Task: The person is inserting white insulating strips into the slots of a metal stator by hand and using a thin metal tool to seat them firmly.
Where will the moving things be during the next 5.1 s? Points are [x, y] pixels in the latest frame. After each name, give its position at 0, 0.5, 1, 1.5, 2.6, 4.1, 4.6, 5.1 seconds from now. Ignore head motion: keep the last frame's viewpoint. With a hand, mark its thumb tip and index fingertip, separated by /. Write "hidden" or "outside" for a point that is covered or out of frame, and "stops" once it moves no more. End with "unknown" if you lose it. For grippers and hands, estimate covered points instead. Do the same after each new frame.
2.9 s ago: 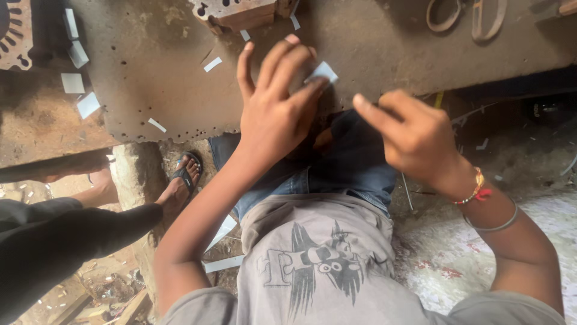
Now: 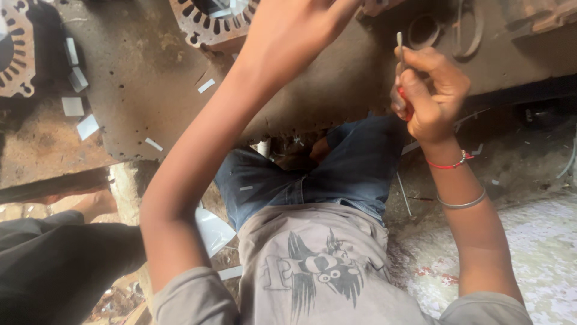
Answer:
thin metal tool with red handle: [402, 68] [402, 68] [390, 83] [337, 110] [338, 107] [364, 82] [368, 83] [338, 109]
white insulating paper piece: hidden hidden [305, 86] [310, 99] [308, 98] hidden hidden hidden
white insulating paper piece: hidden hidden hidden hidden hidden hidden [314, 69] [309, 102]
left hand: [336, 15]/[345, 6] [296, 48]/[310, 7] [295, 122]/[307, 87] [300, 128]/[312, 105] [309, 130]/[315, 103] unknown
right hand: [404, 72]/[399, 60] [404, 73]/[398, 63] [386, 83]/[380, 70] [363, 116]/[335, 101] [362, 115]/[337, 98] [376, 84]/[363, 75] [378, 83]/[368, 77] [362, 115]/[336, 99]

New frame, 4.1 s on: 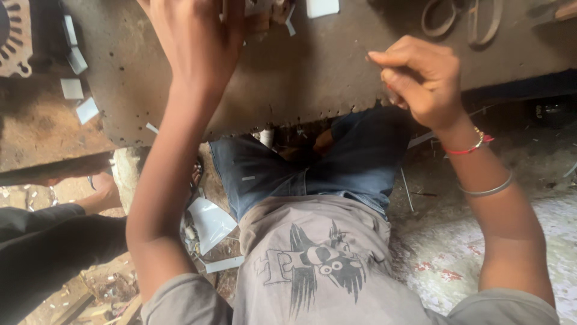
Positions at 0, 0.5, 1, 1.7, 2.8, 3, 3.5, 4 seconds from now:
thin metal tool with red handle: [377, 67] [381, 68] [348, 96] [349, 98] [345, 99] [346, 101] [343, 104] [394, 67]
white insulating paper piece: hidden [325, 52] [318, 88] [316, 85] [314, 88] [316, 89] [303, 93] hidden
right hand: [389, 69]/[376, 60] [391, 69]/[381, 62] [373, 102]/[347, 85] [361, 101]/[357, 97] [372, 102]/[345, 87] [376, 106]/[347, 92] [375, 98]/[353, 97] [401, 69]/[393, 58]

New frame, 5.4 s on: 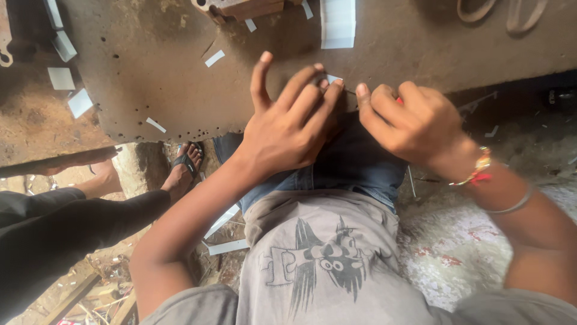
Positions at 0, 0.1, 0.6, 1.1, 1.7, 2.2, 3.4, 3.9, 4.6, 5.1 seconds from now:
thin metal tool with red handle: [362, 96] [359, 102] [367, 124] [352, 103] [352, 107] [405, 63] [363, 90] [350, 141] [354, 100] [353, 113]
white insulating paper piece: [332, 81] [327, 78] [320, 82] [321, 88] [311, 88] hidden hidden hidden hidden hidden
white insulating paper piece: hidden hidden hidden hidden hidden hidden [330, 80] [317, 72] [322, 84] [323, 84]
left hand: [326, 118]/[334, 81] [326, 122]/[333, 81] [303, 95]/[308, 75] [312, 115]/[327, 98] [320, 126]/[325, 101] [260, 23]/outside [321, 113]/[334, 83] [306, 97]/[317, 80] [312, 117]/[328, 95] [325, 120]/[329, 88]
right hand: [374, 101]/[368, 95] [368, 105]/[371, 105] [390, 125]/[365, 117] [383, 108]/[352, 91] [382, 99]/[361, 97] [412, 66]/[405, 54] [377, 95]/[368, 85] [370, 138]/[351, 127] [385, 109]/[355, 93] [385, 110]/[359, 105]

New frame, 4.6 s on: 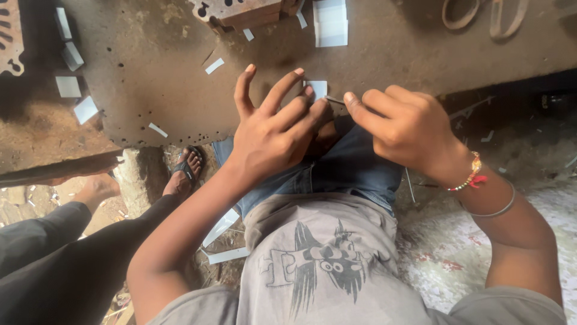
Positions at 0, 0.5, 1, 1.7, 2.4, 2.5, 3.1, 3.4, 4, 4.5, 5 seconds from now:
thin metal tool with red handle: [347, 104] [346, 117] [403, 81] [355, 95] [354, 89] [353, 92] [359, 121] [349, 98] [346, 106] [342, 114] [398, 74]
white insulating paper piece: hidden hidden hidden [319, 86] [321, 87] [320, 81] [308, 76] [315, 98] [315, 95] [310, 90] hidden
left hand: [307, 121]/[322, 99] [319, 124]/[323, 93] unknown
right hand: [377, 111]/[348, 97] [377, 113]/[352, 109] [406, 81]/[403, 76] [376, 102]/[359, 88] [375, 99]/[356, 84] [364, 96]/[355, 88] [382, 124]/[360, 115] [371, 105]/[353, 92] [373, 111]/[348, 99] [361, 111]/[356, 114] [402, 77]/[399, 70]

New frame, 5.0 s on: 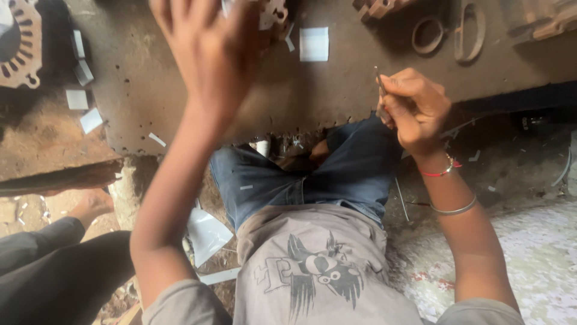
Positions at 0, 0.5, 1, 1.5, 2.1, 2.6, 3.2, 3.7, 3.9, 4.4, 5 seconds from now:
thin metal tool with red handle: [381, 90] [384, 92] [340, 111] [338, 116] [345, 112] [334, 116] [332, 127] [384, 85] [382, 87] [345, 100] [340, 116]
white insulating paper piece: hidden [313, 97] [312, 102] [309, 99] [303, 102] [308, 106] [300, 102] hidden hidden hidden hidden
right hand: [385, 93]/[382, 87] [386, 95]/[383, 86] [362, 119]/[341, 106] [351, 117]/[341, 112] [368, 123]/[346, 107] [362, 125]/[334, 108] [360, 124]/[336, 122] [388, 88]/[385, 82] [386, 92]/[385, 85] [363, 110]/[346, 94] [355, 121]/[347, 115]

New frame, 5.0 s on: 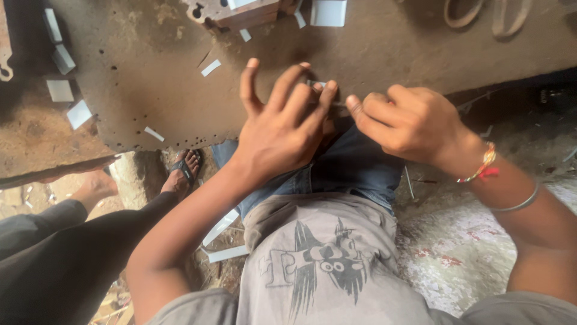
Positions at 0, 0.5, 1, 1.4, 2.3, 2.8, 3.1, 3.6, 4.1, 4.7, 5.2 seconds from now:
thin metal tool with red handle: [350, 106] [348, 130] [342, 103] [336, 109] [384, 62] [385, 62] [388, 65] [347, 102] stops
white insulating paper piece: [328, 13] [328, 13] [328, 13] [328, 13] [328, 13] [328, 13] [335, 28] [319, 91] stops
white insulating sheet: [242, 3] [242, 3] [242, 3] outside outside outside [197, 4] stops
left hand: [321, 119]/[327, 85] [293, 105]/[302, 82] [303, 122]/[317, 98] [303, 117]/[317, 84] outside unknown
right hand: [367, 111]/[358, 104] [375, 131]/[349, 121] [373, 114]/[343, 96] [349, 110]/[349, 110] [391, 69]/[382, 57] [392, 71]/[383, 58] [394, 72]/[385, 60] [377, 107]/[347, 91] [379, 110]/[351, 96] [378, 105]/[353, 90] [377, 105]/[354, 91]

